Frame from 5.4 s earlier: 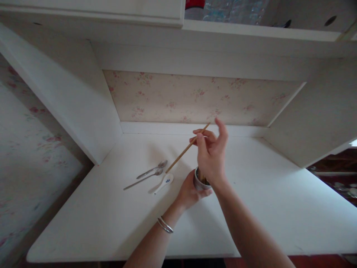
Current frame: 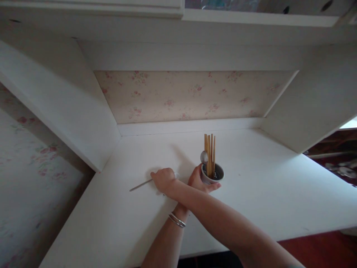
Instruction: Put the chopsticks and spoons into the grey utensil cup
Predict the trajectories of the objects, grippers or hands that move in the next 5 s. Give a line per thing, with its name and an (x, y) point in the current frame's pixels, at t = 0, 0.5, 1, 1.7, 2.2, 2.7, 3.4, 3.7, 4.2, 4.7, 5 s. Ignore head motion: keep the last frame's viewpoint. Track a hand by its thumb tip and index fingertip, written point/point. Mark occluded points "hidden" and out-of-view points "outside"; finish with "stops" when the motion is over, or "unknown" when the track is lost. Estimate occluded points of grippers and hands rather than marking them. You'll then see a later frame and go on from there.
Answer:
grey utensil cup: hidden hidden (213, 176) (215, 176) (217, 176) (215, 177) (216, 177) (216, 178) (219, 177) (228, 164) (232, 157)
bunch of wooden chopsticks: hidden hidden (213, 155) (217, 155) (223, 155) (222, 155) (223, 155) (224, 156) (223, 151) (238, 141) (246, 136)
short metal spoon: hidden hidden (207, 162) (210, 162) (214, 161) (212, 161) (213, 160) (214, 159) (210, 161) (224, 149) (231, 143)
long metal spoon: hidden (154, 162) (230, 153) (221, 163) (225, 165) (224, 164) (225, 163) (226, 163) (226, 163) (240, 153) (248, 148)
white ceramic spoon: (172, 182) (172, 182) (172, 182) (172, 182) (172, 182) (173, 182) (184, 168) (212, 156) (215, 170) (227, 158) (234, 152)

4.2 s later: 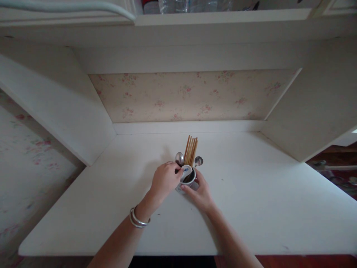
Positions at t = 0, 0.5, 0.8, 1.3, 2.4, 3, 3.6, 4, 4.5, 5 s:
grey utensil cup: (187, 179) (203, 167) (210, 161) (233, 152) (227, 152) stops
bunch of wooden chopsticks: (190, 153) (210, 144) (221, 139) (249, 134) (245, 134) stops
short metal spoon: (180, 162) (198, 152) (208, 146) (235, 139) (231, 139) stops
long metal spoon: (196, 165) (214, 156) (223, 152) (249, 144) (245, 144) stops
white ceramic spoon: (185, 172) (202, 161) (211, 155) (237, 146) (233, 145) stops
left hand: (183, 168)/(181, 173) (165, 166)/(167, 171) (168, 171)/(169, 175) (170, 174)/(171, 178) (169, 176)/(172, 178) (166, 179)/(172, 176) stops

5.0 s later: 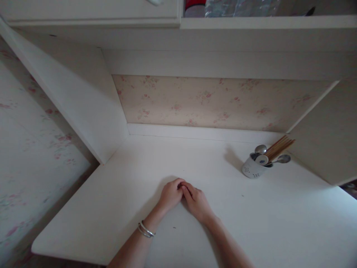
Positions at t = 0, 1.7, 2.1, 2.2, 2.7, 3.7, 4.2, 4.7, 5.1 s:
grey utensil cup: (254, 167) (254, 167) (255, 166) (255, 165) (201, 195) (192, 211) (192, 207) (191, 207) (194, 185)
bunch of wooden chopsticks: (278, 149) (278, 149) (278, 148) (278, 148) (193, 158) (140, 160) (144, 158) (148, 156) (148, 154)
short metal spoon: (259, 153) (259, 153) (259, 152) (259, 151) (189, 170) hidden hidden hidden hidden
long metal spoon: (277, 161) (277, 161) (276, 160) (276, 160) (202, 168) hidden hidden hidden hidden
white ceramic spoon: (262, 160) (262, 160) (261, 160) (261, 160) (198, 177) (147, 163) (144, 152) (141, 143) (141, 145)
left hand: (181, 188)/(187, 186) (184, 185)/(187, 184) (184, 184)/(186, 184) (184, 184)/(186, 184) (179, 178)/(185, 170) (144, 147)/(139, 149) unknown
right hand: (184, 188)/(178, 184) (238, 178)/(251, 179) unknown

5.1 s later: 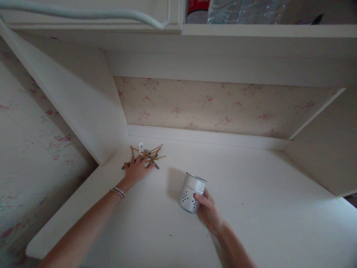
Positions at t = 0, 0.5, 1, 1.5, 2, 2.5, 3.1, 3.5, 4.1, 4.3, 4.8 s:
grey utensil cup: (192, 193) (167, 153) (161, 145) stops
bunch of wooden chopsticks: (147, 157) (143, 153) stops
left hand: (153, 164)/(149, 156) (148, 157)/(144, 153) (150, 166)/(146, 159) (191, 183)/(193, 186) (191, 188)/(193, 193) stops
right hand: (194, 194)/(191, 183) (162, 161)/(171, 148) (159, 157)/(169, 145) (182, 191)/(179, 191) (184, 196)/(179, 194) stops

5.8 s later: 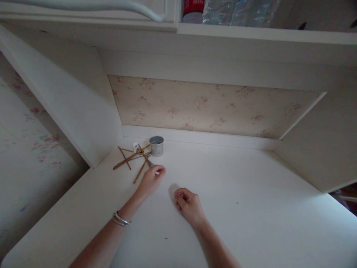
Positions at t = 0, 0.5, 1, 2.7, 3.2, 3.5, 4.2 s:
grey utensil cup: (157, 146) (157, 146) (157, 146) hidden (191, 158) (192, 178) (191, 179)
bunch of wooden chopsticks: (137, 155) (139, 157) (138, 163) (139, 183) stops
white ceramic spoon: (136, 147) (135, 149) (135, 150) (142, 168) stops
left hand: (165, 169)/(166, 169) (150, 152)/(147, 147) (150, 159)/(148, 154) (182, 222)/(186, 227) (183, 223)/(186, 229) (184, 224)/(188, 229) (147, 186)/(146, 188)

